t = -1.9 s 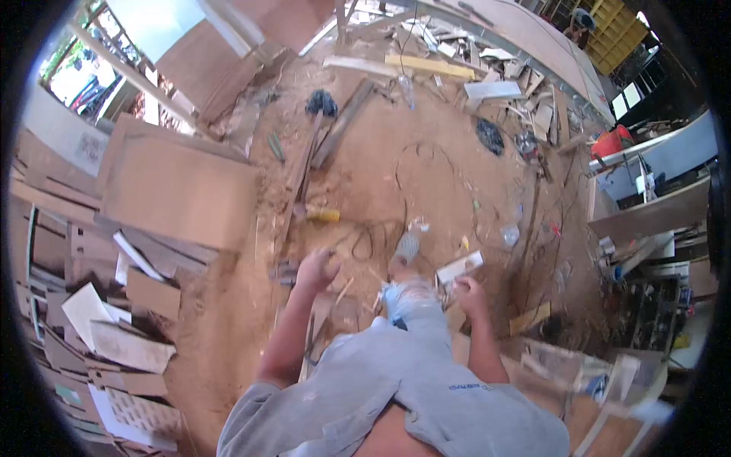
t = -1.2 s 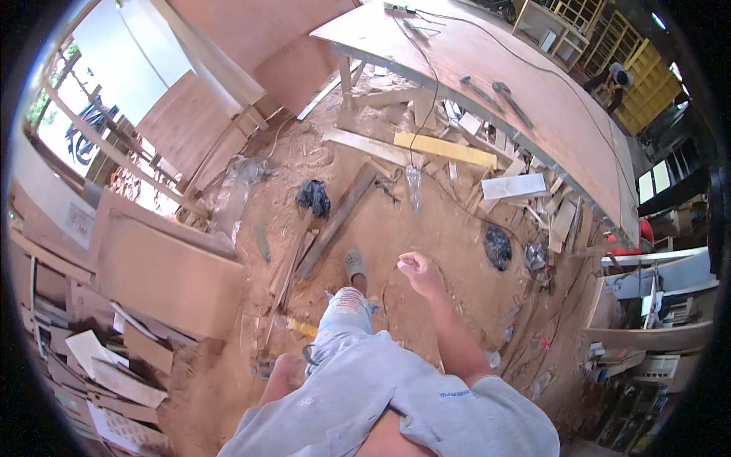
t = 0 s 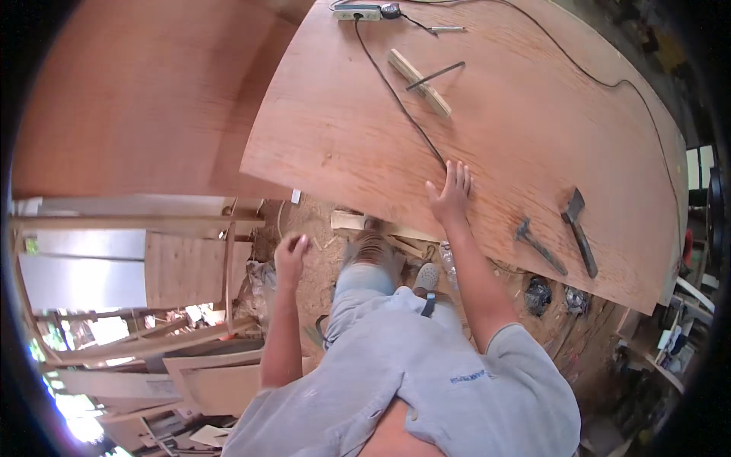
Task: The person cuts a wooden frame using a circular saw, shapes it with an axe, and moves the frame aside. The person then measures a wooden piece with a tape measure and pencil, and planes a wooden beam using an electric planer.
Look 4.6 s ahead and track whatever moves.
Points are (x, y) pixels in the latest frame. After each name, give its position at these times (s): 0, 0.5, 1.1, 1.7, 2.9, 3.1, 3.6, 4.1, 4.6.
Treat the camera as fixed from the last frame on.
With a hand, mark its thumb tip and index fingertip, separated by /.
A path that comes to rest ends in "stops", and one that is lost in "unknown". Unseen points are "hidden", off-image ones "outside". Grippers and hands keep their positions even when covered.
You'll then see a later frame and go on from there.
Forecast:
red and black tape measure: (391, 10) (391, 10) (391, 10) (376, 21) (512, 377) (511, 421) (624, 372) (651, 295) (652, 282)
left hand: (305, 239)/(306, 237) (360, 12)/(361, 19) (369, 7)/(363, 16) (386, 17)/(387, 16) (528, 370)/(530, 365) (518, 419)/(514, 415) (627, 368)/(620, 368) (647, 296)/(654, 291) (644, 286)/(649, 278)
right hand: (430, 186)/(452, 162) (427, 172)/(448, 152) (430, 174)/(450, 153) (439, 180)/(456, 168) (468, 452)/(465, 449) (506, 422)/(509, 415) (566, 381)/(566, 380) (584, 340)/(583, 339) (584, 307)/(581, 306)

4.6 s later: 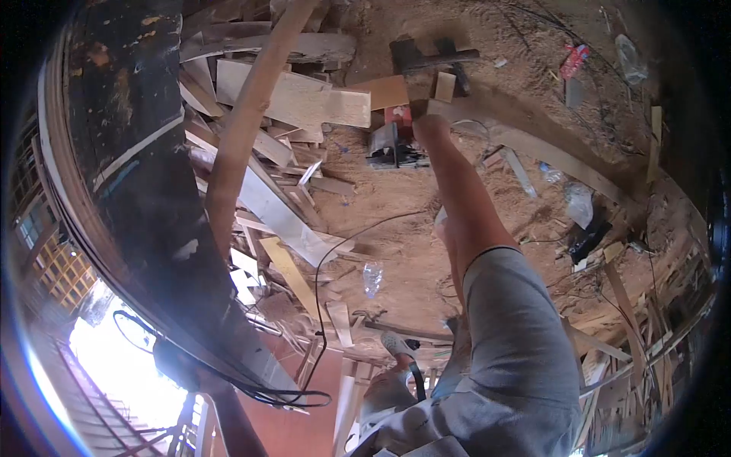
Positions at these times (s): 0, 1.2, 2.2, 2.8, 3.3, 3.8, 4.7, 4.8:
red and black tape measure: (171, 359) hidden (586, 452) (631, 441) (666, 389) hidden hidden hidden
corded circular saw: (396, 139) (507, 420) (475, 414) hidden hidden hidden hidden hidden
left hand: (194, 342)/(170, 333) (401, 442)/(395, 417) (586, 456)/(587, 450) unknown
right hand: (417, 129)/(419, 129) (488, 440)/(482, 436) (483, 427)/(481, 424) (544, 416)/(543, 415) (603, 385)/(601, 385) (641, 364)/(639, 364) unknown

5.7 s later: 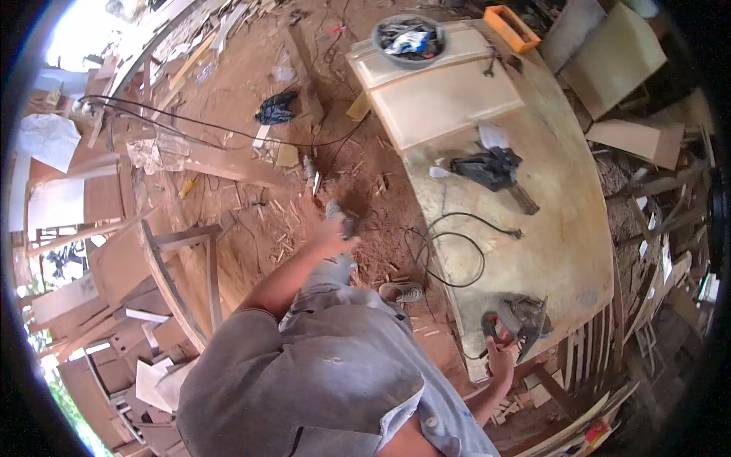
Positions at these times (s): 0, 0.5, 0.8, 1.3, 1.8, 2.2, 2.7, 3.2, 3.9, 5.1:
red and black tape measure: (347, 227) (265, 207) (268, 156) (321, 96) (329, 89) (322, 92) (290, 124) (243, 237) (275, 372) (314, 439)
corded circular saw: (516, 322) (499, 299) hidden hidden hidden hidden hidden hidden (407, 440) hidden
dark pencil: hidden hidden hidden hidden (297, 113) (289, 97) (279, 82) (211, 220) (214, 378) (233, 414)
left hand: (358, 241)/(344, 222) (269, 198)/(264, 203) (263, 143)/(257, 149) (311, 81)/(304, 84) (318, 84)/(313, 87) (310, 81)/(305, 86) (279, 105)/(280, 114) (222, 227)/(226, 225) (255, 375)/(264, 373) (299, 447)/(306, 446)
right hand: (491, 340)/(512, 330) (468, 283)/(473, 296) (342, 120)/(353, 130) (302, 91)/(305, 93) (303, 119)/(306, 115) (292, 99)/(291, 100) (280, 85)/(284, 86) (225, 221)/(216, 224) (230, 373)/(227, 371) (242, 401)/(231, 410)

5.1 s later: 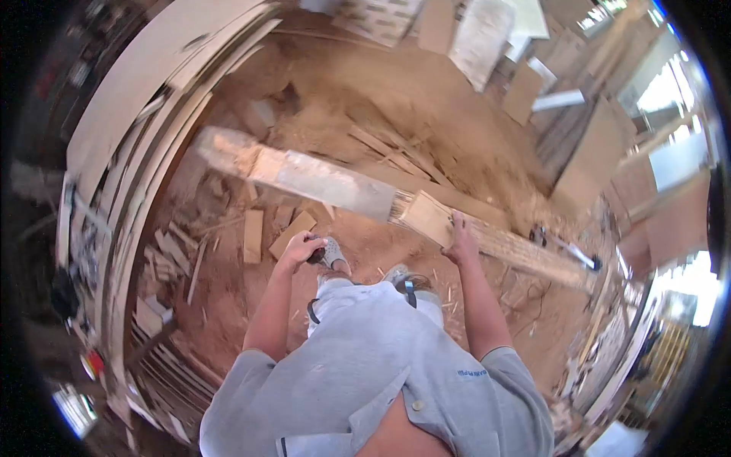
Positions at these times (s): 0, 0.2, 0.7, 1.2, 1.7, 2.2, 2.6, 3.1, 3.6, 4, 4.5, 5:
red and black tape measure: (315, 251) (340, 245) (489, 241) (535, 254) (538, 268) (538, 261) stops
short pale wooden block: (432, 219) (464, 233) (520, 250) stops
red and gray electric planer: (538, 235) (538, 235) (538, 235) (538, 235) (538, 235) (538, 235) (538, 235) (538, 235) (536, 238) (578, 267) (620, 310) (558, 279)
dark pencil: (452, 219) (484, 232) (557, 258) (552, 263) hidden hidden hidden hidden hidden hidden hidden hidden
left hand: (326, 242)/(318, 243) (356, 241)/(344, 236) (505, 255)/(497, 239) (541, 267)/(543, 252) (547, 273)/(549, 265) (561, 285)/(561, 274) (596, 295)/(595, 289) (603, 282)/(602, 279) (595, 277)/(597, 275) (601, 280)/(602, 279) (579, 330)/(577, 327) (552, 319)/(549, 318)
right hand: (444, 252)/(456, 212) (479, 261)/(486, 227) (544, 262)/(554, 255) (537, 277)/(538, 274) (455, 364)/(451, 366) (499, 358)/(493, 359) (574, 319)/(571, 317) (576, 280)/(574, 279) (544, 243)/(545, 239) (591, 266)/(590, 265) (638, 313)/(633, 313) (585, 298)/(583, 288)

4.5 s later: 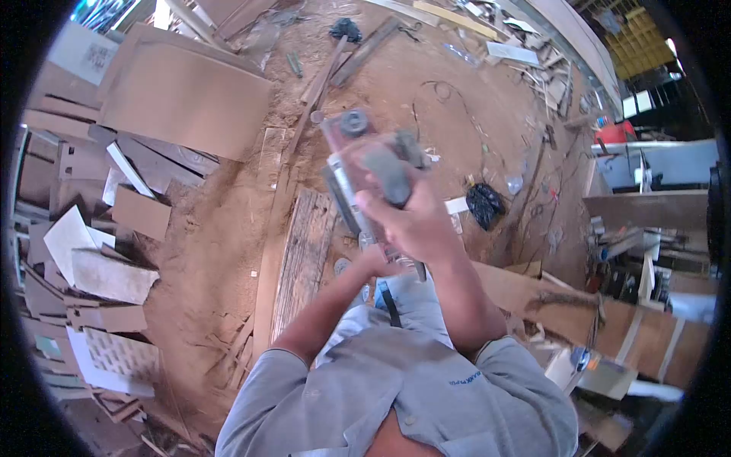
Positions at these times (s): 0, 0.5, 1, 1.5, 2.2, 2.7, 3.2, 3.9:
red and gray electric planer: (371, 169) (307, 325) (278, 343) stops
left hand: (405, 267)/(405, 249) (363, 354)/(363, 348) (373, 405)/(381, 399) (421, 420)/(426, 408) (432, 449)/(432, 440) (388, 380)/(397, 375) (395, 320)/(382, 310) (341, 236)/(336, 223)
right hand: (362, 196)/(371, 176) (320, 342)/(303, 339) (300, 384)/(288, 367) (453, 419)/(448, 428) (496, 438)/(473, 440) (445, 438)/(446, 437) (474, 351)/(468, 347) (399, 251)/(400, 256)

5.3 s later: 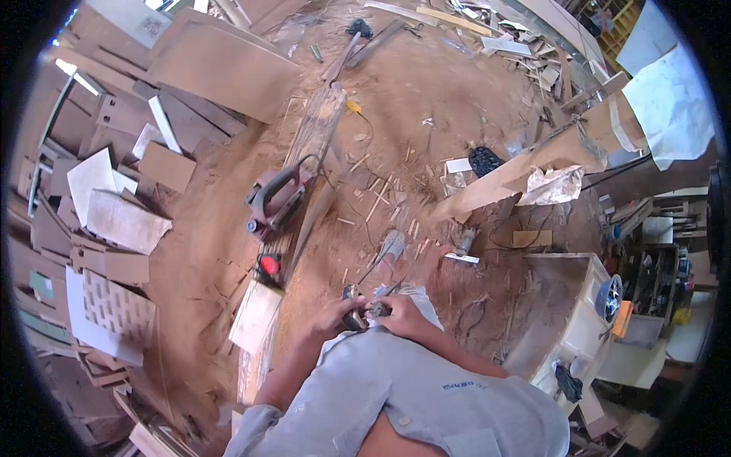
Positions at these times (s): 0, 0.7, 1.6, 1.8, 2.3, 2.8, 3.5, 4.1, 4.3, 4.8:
red and gray electric planer: (278, 200) (278, 200) (278, 200) (278, 200) (278, 200) (276, 205) (302, 322) (283, 436) (269, 427) (234, 386)
extension cord socket block: (353, 311) (328, 347) (344, 378) (331, 378) (309, 356) (312, 308) (312, 308) hidden hidden hidden
left hand: (362, 298)/(369, 306) (323, 347)/(330, 337) (326, 385)/(346, 370) (314, 382)/(333, 370) (303, 351)/(315, 344) (322, 371)/(320, 372) (291, 422)/(285, 417) outside outside (242, 422)/(230, 430)
right hand: (370, 318)/(372, 307) (376, 348)/(360, 321) (360, 381)/(353, 375) (342, 379)/(336, 373) (309, 347)/(303, 340) (255, 210)/(257, 201) (269, 360)/(281, 356) outside outside/(264, 450) (225, 423)/(231, 414)

